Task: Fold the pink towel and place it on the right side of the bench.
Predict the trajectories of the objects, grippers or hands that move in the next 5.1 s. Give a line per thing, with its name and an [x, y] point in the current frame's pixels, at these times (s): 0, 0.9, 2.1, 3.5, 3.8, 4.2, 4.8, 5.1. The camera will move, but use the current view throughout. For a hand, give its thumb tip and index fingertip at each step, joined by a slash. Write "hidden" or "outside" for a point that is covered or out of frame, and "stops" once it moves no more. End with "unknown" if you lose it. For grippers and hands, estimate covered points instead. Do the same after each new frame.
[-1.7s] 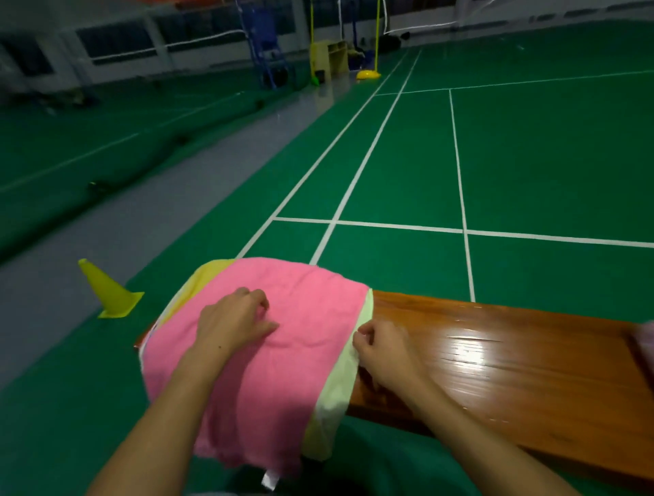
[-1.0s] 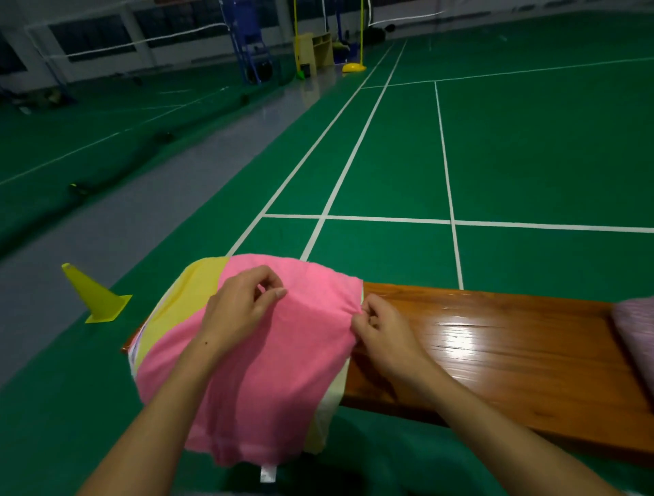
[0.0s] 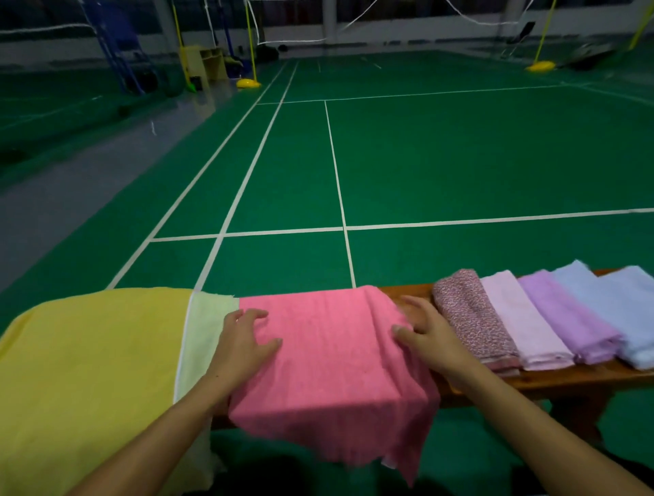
pink towel: [329, 368] [324, 374] [338, 321] [322, 345] [315, 347] [322, 358] [320, 360] [307, 356]
left hand: [280, 341]/[264, 317] [249, 308]/[256, 299] [200, 182]/[197, 205] [244, 268]/[237, 273] [244, 274]/[237, 265] [302, 322]/[302, 311] [321, 341]/[322, 328] [346, 347]/[366, 313]
right hand: [394, 328]/[399, 303] [395, 309]/[386, 296] [469, 189]/[487, 205] [384, 251]/[406, 275] [375, 266]/[380, 266] [401, 314]/[412, 319] [388, 350]/[382, 337] [365, 355]/[341, 339]

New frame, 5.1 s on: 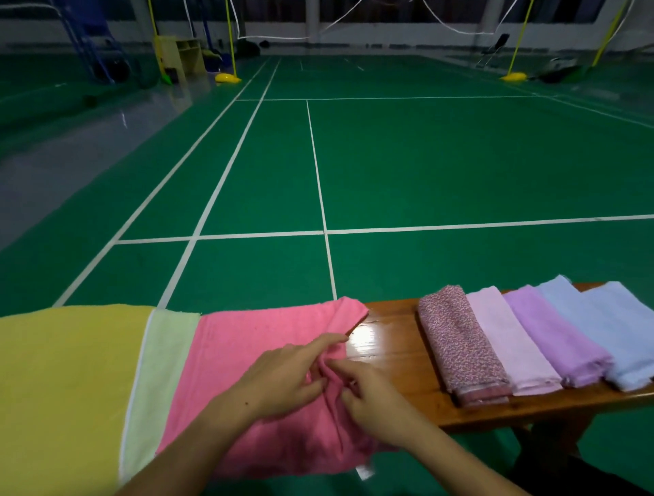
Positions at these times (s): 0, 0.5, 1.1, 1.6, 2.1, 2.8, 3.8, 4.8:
pink towel: [281, 389] [282, 394] [286, 399] [266, 392] [271, 389] [317, 296] [315, 387] [314, 389]
left hand: [325, 378]/[347, 338] [308, 367]/[312, 366] [308, 370]/[294, 371] [288, 363]/[274, 365] [266, 344]/[253, 343] [248, 223]/[251, 210] [274, 287]/[272, 289] [281, 400]/[283, 385]
right hand: [345, 385]/[320, 367] [344, 424]/[346, 399] [345, 365]/[348, 360] [320, 342]/[316, 333] [325, 327]/[326, 318] [349, 226]/[360, 237] [346, 290]/[339, 281] [338, 396]/[340, 377]

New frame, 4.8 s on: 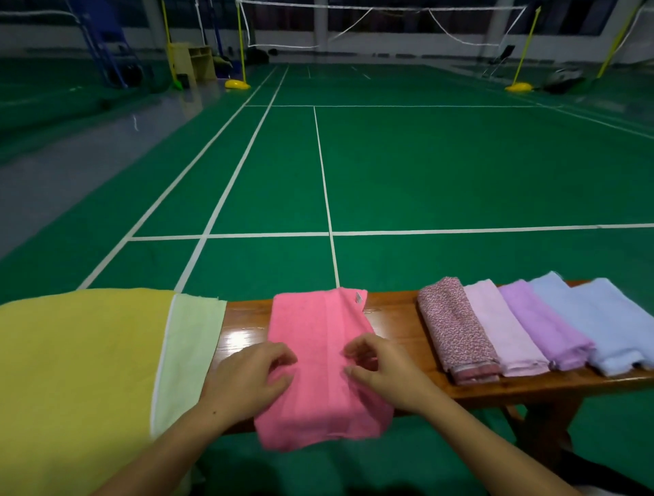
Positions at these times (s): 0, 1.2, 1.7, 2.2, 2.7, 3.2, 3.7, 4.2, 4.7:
pink towel: [322, 366] [322, 332] [327, 369] [323, 360] [321, 351] [323, 343] [324, 341] [324, 332] [323, 336]
left hand: [293, 371]/[295, 359] [298, 352]/[296, 351] [301, 355]/[295, 355] [293, 319]/[295, 317] [271, 293]/[261, 279] [308, 347]/[305, 316] [297, 379]/[296, 341] [286, 364]/[295, 342] [285, 331]/[289, 328]
right hand: [344, 371]/[346, 354] [350, 357]/[351, 354] [349, 354]/[352, 359] [348, 374]/[344, 340] [378, 299]/[385, 290] [344, 339]/[340, 313] [345, 377]/[347, 349] [356, 375]/[346, 343] [362, 330]/[365, 334]

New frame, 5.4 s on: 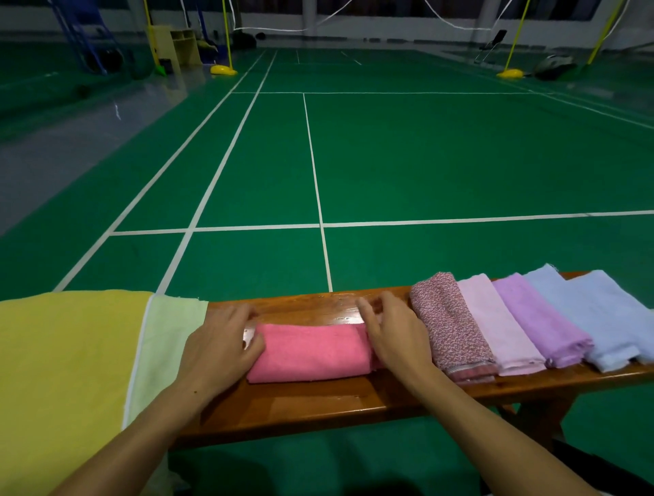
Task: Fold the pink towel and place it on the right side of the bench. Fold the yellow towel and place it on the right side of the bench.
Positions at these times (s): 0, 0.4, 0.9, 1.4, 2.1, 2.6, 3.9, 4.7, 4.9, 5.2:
pink towel: [311, 352] [307, 357] [307, 367] [369, 348] [493, 317] [494, 329] [461, 344] stops
yellow towel: [65, 384] [65, 384] [65, 384] [65, 384] [65, 384] [65, 384] outside [280, 388] [299, 377] [306, 381]
left hand: [263, 326]/[259, 317] [287, 346]/[274, 313] [290, 346]/[285, 317] [338, 296]/[325, 295] [463, 332]/[457, 299] [393, 324]/[389, 310] [3, 373]/[6, 373] [243, 372]/[246, 335] [259, 362]/[246, 324] [244, 358]/[230, 319]
right hand: [358, 301]/[371, 309] [334, 344]/[330, 319] [306, 374]/[323, 312] [362, 355]/[365, 297] [465, 328]/[454, 302] [454, 313]/[449, 291] [108, 351]/[128, 355] [368, 319]/[378, 331] [381, 332]/[388, 328] [377, 339]/[372, 313]

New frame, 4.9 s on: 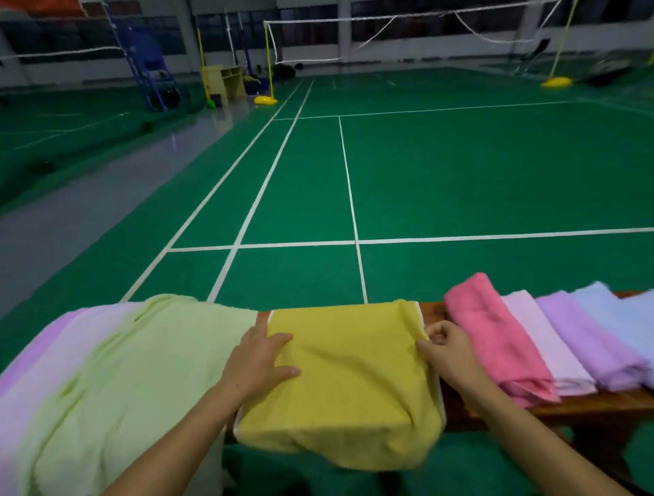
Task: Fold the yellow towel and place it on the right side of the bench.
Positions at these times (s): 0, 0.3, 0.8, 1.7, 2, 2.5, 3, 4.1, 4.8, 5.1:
yellow towel: [342, 380] [345, 385] [340, 385] [336, 345] [331, 320] [327, 302] [329, 386] [337, 379] [322, 373] [320, 378]
left hand: [303, 367]/[291, 333] [290, 364]/[277, 328] [278, 323]/[278, 304] [255, 259]/[254, 237] [240, 233]/[231, 217] [223, 230]/[213, 236] [240, 268]/[230, 275] [331, 355]/[330, 342] [380, 398]/[395, 367] [378, 381]/[371, 378]
right hand: [419, 345]/[426, 341] [415, 351]/[410, 326] [417, 322]/[416, 303] [428, 258]/[434, 230] [430, 242]/[446, 214] [447, 233]/[455, 252] [423, 252]/[426, 275] [411, 368]/[437, 363] [377, 397]/[377, 367] [390, 404]/[394, 363]

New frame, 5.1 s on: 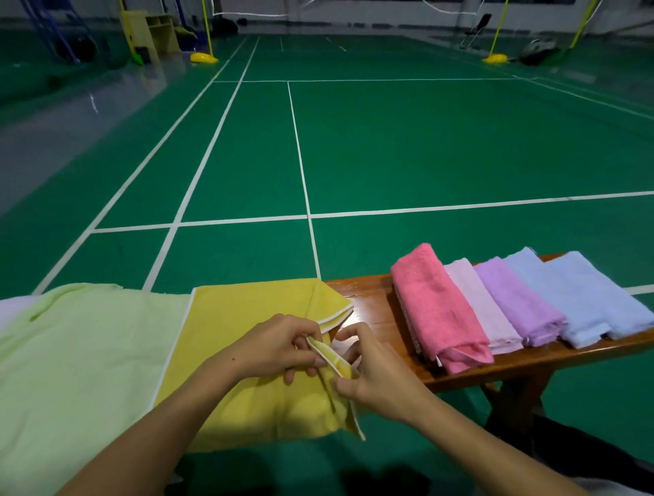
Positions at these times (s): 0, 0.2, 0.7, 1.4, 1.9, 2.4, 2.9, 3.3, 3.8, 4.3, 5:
yellow towel: [261, 363] [259, 363] [263, 364] [263, 359] [267, 328] [248, 250] [247, 352] [284, 347] [291, 360] [289, 363] [293, 337]
left hand: [323, 360]/[316, 357] [318, 352]/[310, 350] [291, 337]/[285, 329] [257, 321]/[253, 312] [243, 241]/[221, 247] [191, 176]/[184, 160] [171, 194]/[175, 190] [241, 259]/[236, 260] [249, 288]/[241, 272] [252, 373]/[251, 362] [265, 396]/[263, 367]
right hand: [335, 382]/[339, 341] [343, 394]/[344, 352] [346, 354]/[342, 351] [314, 296]/[313, 296] [324, 232]/[324, 231] [320, 166]/[339, 147] [328, 184]/[345, 157] [307, 245]/[320, 234] [322, 274]/[323, 264] [321, 366]/[314, 371] [321, 385]/[315, 362]

